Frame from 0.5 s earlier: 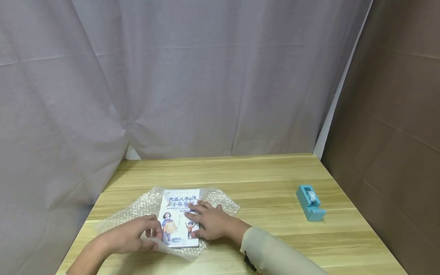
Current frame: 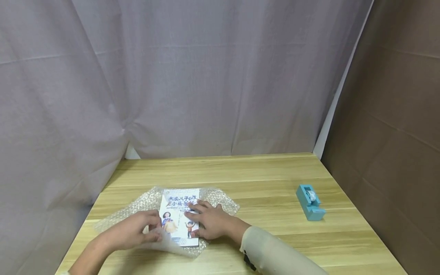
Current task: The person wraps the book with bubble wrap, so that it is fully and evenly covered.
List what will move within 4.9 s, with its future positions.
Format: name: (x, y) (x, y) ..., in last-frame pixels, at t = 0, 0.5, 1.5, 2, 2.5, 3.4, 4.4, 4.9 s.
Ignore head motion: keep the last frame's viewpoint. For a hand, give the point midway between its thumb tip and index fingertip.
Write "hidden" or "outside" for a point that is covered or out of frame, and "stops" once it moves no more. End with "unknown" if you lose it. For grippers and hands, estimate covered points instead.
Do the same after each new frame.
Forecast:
left hand: (167, 236) (170, 225) (175, 218) (175, 218) unknown

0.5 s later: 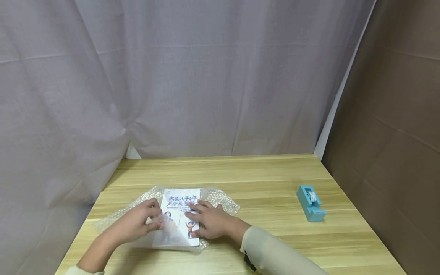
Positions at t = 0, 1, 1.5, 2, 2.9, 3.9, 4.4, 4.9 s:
left hand: (171, 225) (176, 218) (176, 218) unknown

